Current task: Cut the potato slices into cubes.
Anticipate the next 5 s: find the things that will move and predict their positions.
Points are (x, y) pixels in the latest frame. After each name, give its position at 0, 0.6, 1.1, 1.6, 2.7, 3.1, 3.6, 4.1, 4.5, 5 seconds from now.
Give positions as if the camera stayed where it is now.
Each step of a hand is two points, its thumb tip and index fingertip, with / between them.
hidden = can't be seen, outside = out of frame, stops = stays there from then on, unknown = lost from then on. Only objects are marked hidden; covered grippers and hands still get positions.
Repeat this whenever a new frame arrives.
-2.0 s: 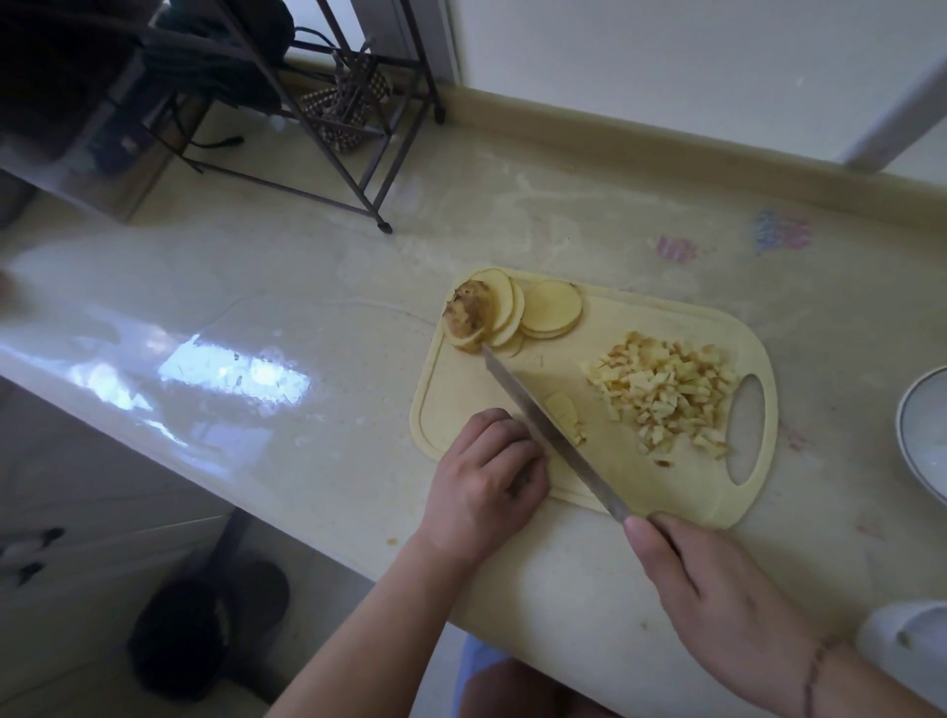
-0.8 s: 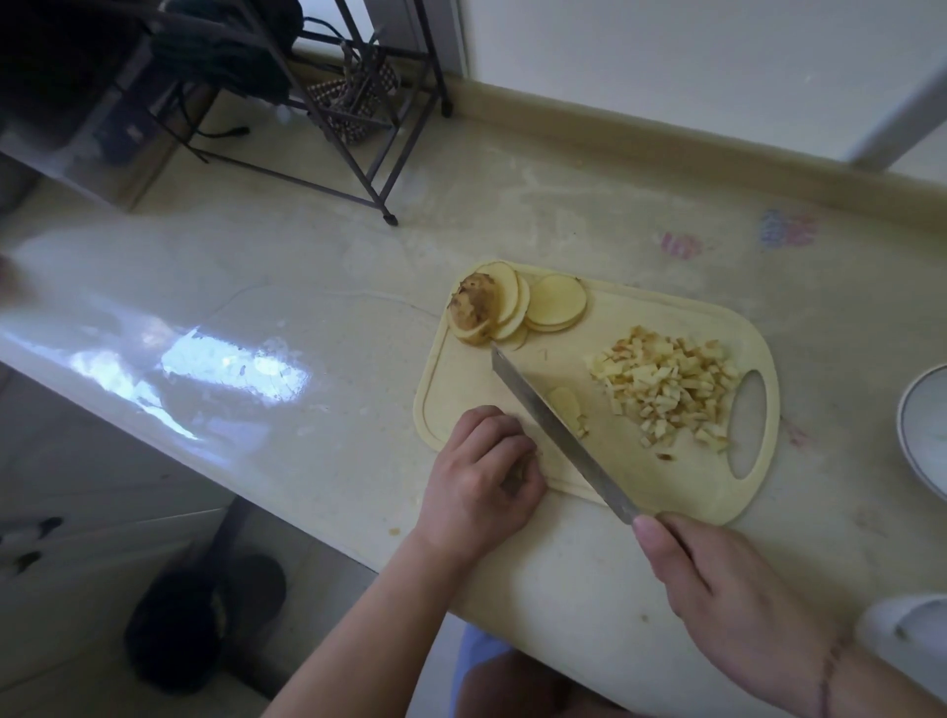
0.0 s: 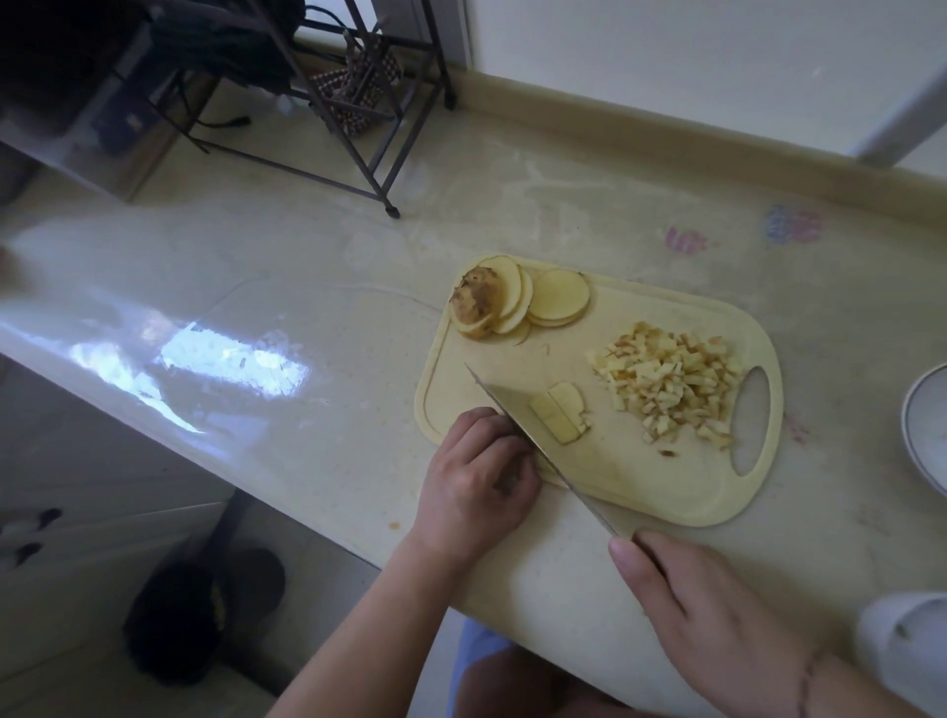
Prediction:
cleaver with brown wooden handle: (559, 471) (556, 473) (542, 464) (573, 459) (548, 488) (506, 506) (545, 485) (612, 467) (686, 448) (756, 427)
potato slices cut into strips and cubes: (553, 416) (556, 416) (564, 417) (564, 417) (564, 417) (564, 417) (577, 406) (612, 389) hidden hidden
left hand: (523, 445)/(525, 439) (517, 449)/(515, 446) (518, 447)/(516, 446) (502, 449)/(505, 436) (499, 450)/(509, 433) (452, 446)/(461, 438) (432, 439)/(452, 445) (442, 441)/(458, 442) (451, 433)/(470, 437) (570, 331)/(610, 329)
right hand: (623, 543)/(658, 589) (626, 545)/(661, 591) (611, 533)/(643, 583) (640, 526)/(663, 575) (596, 610)/(605, 545) (523, 622)/(555, 547) (550, 559)/(582, 530) (615, 547)/(633, 557) (734, 510)/(728, 558) (819, 500)/(815, 556)

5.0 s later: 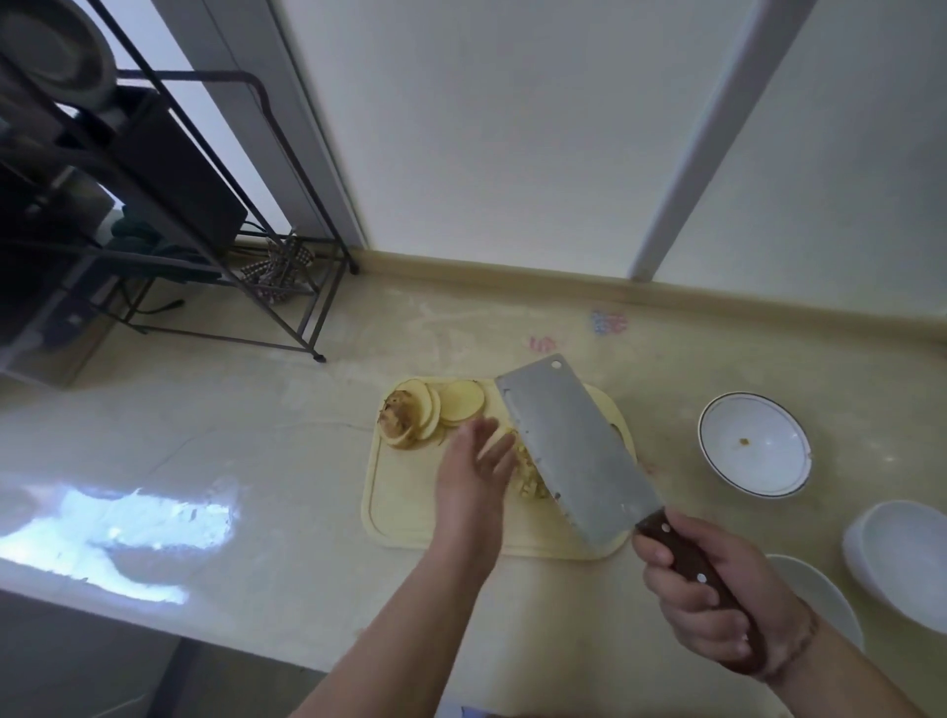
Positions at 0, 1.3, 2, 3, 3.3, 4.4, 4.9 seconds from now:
cleaver with brown wooden handle: (595, 471) (601, 467) (597, 472) (670, 477) (648, 500) (663, 455) (696, 480)
small stack of round potato slices: (462, 401) (462, 401) (462, 401) (462, 401) (472, 400) (523, 425) (502, 409)
left hand: (468, 429)/(497, 421) (517, 432)/(536, 426) (535, 445)/(545, 449) (546, 448)/(559, 419) (481, 403)/(465, 375) (507, 411)/(515, 397) (508, 407)/(506, 402)
right hand: (645, 511)/(642, 548) (646, 500)/(636, 536) (649, 505)/(644, 540) (739, 582)/(705, 602) (693, 590)/(679, 629) (732, 554)/(686, 568) (740, 541)/(746, 587)

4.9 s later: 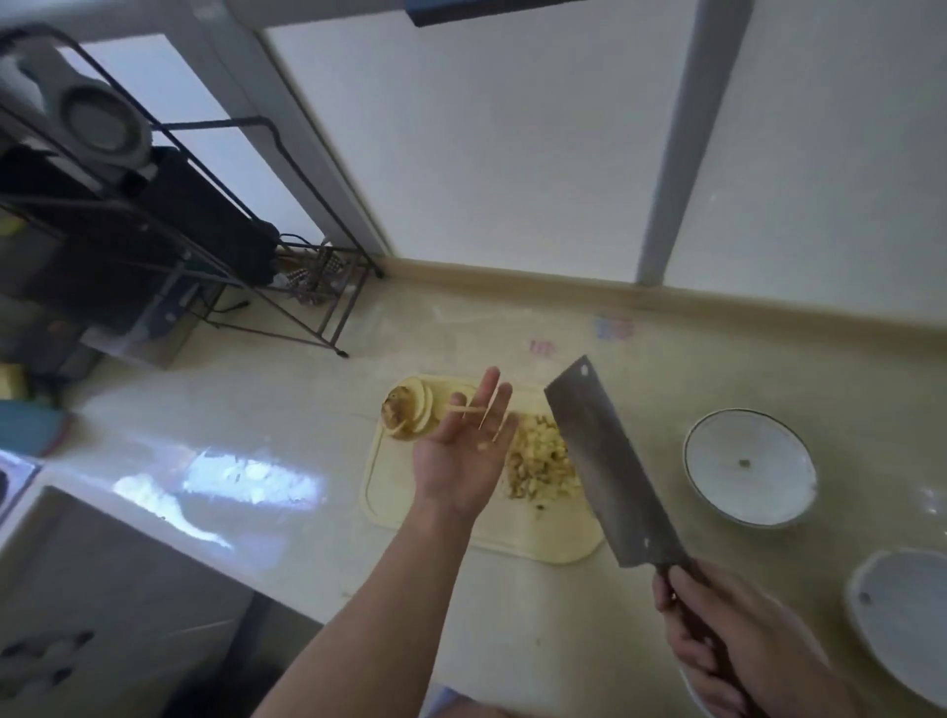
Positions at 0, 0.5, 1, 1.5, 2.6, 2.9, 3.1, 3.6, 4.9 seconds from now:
cleaver with brown wooden handle: (624, 496) (596, 554) (592, 545) (604, 533) (503, 525) (495, 518) (494, 516) (507, 534) (501, 537)
small stack of round potato slices: (468, 410) (470, 411) (479, 411) (481, 410) (462, 499) stops
left hand: (475, 409)/(469, 404) (465, 409)/(488, 403) (475, 408)/(494, 411) (471, 408)/(491, 392) (479, 527)/(472, 484) (476, 523)/(474, 489) (477, 521)/(471, 491) stops
right hand: (648, 561)/(662, 610) (667, 647)/(659, 688) (659, 622)/(654, 664) (663, 595)/(666, 648) (519, 574)/(533, 610) (517, 564)/(543, 591) (510, 564)/(550, 587) (528, 578)/(564, 595) (526, 569)/(563, 596)

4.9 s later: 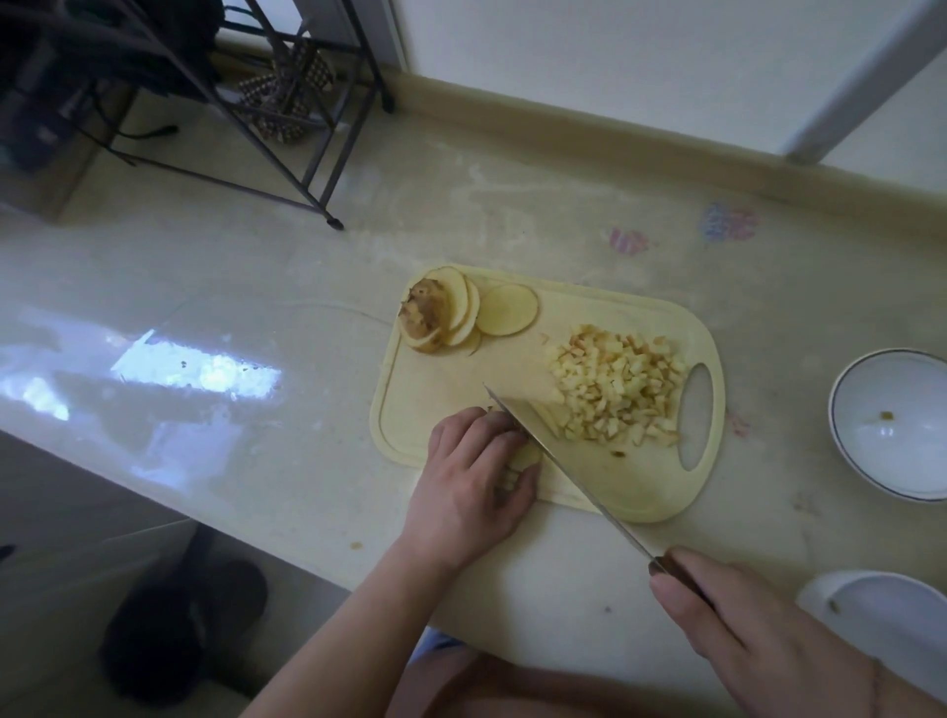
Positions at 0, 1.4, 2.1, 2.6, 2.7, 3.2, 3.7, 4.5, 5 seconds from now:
cleaver with brown wooden handle: (599, 506) (571, 474) (582, 501) (565, 475) (563, 477) (567, 499) (555, 476) (540, 483) (544, 490)
small stack of round potato slices: (519, 449) (521, 450) (523, 440) (523, 439) (521, 439) (523, 432) stops
left hand: (530, 461)/(518, 432) (526, 463)/(514, 443) (526, 461)/(519, 442) (528, 463)/(513, 446) (528, 463)/(513, 448) (520, 459)/(512, 455) (522, 458)/(512, 454) (512, 459)/(506, 457) (507, 465)/(500, 464)
right hand: (672, 571)/(678, 583) (628, 545)/(654, 567) (646, 581)/(665, 587) (623, 549)/(644, 569) (623, 555)/(649, 575) (630, 580)/(657, 594) (611, 549)/(632, 574) (594, 550)/(617, 577) (602, 568)/(632, 582)

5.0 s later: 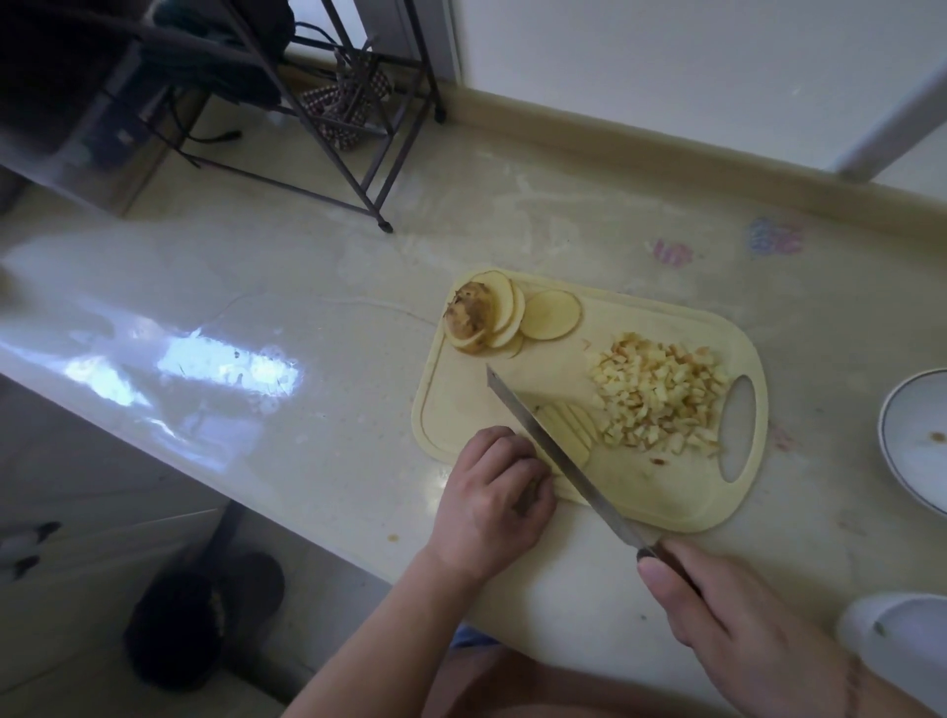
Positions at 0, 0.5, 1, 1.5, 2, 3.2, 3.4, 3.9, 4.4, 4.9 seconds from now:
cleaver with brown wooden handle: (587, 490) (577, 493) (594, 470) (707, 478) (707, 487) (597, 481) (605, 459) (598, 486) (600, 486) (614, 460)
small stack of round potato slices: (561, 432) (558, 433) (566, 429) (568, 441) (570, 444) (534, 428) (534, 426) (539, 421) stops
left hand: (544, 467)/(538, 465) (544, 463)/(542, 461) (549, 465)/(543, 463) (552, 459)/(578, 402) (550, 461)/(580, 410) (541, 455)/(522, 407) (542, 453)/(521, 405) (542, 434)/(543, 430) (541, 436)/(546, 424) (539, 440)/(534, 432)
right hand: (651, 568)/(674, 587) (639, 572)/(650, 586) (655, 551)/(678, 580) (791, 623)/(762, 630) (783, 631)/(769, 643) (635, 552)/(645, 582) (652, 535)/(662, 585) (660, 567)/(668, 595) (660, 573)/(660, 599) (664, 534)/(689, 576)

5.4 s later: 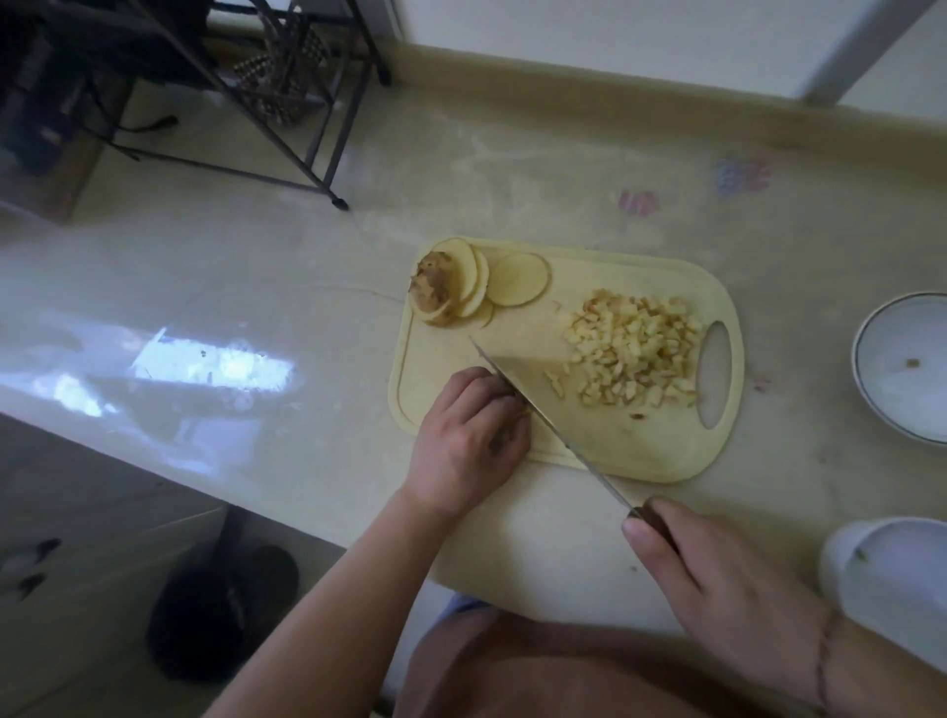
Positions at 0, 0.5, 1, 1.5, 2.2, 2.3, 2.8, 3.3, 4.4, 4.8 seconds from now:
cleaver with brown wooden handle: (574, 450) (570, 431) (569, 461) (564, 429) (556, 460) (537, 442) (544, 440) (540, 453) (516, 447) (536, 438)
left hand: (518, 405)/(513, 398) (516, 410)/(508, 408) (511, 407)/(507, 404) (511, 408)/(502, 411) (504, 413)/(500, 410) (503, 414)/(499, 411) (502, 419)/(496, 418) (501, 418)/(497, 413) (494, 424)/(490, 417) (489, 424)/(485, 423)
right hand: (635, 531)/(663, 561) (627, 500)/(658, 538) (631, 542)/(660, 570) (618, 494)/(648, 534) (616, 532)/(641, 558) (593, 512)/(620, 541) (604, 515)/(638, 547) (604, 532)/(629, 551) (575, 524)/(604, 548) (594, 515)/(628, 543)

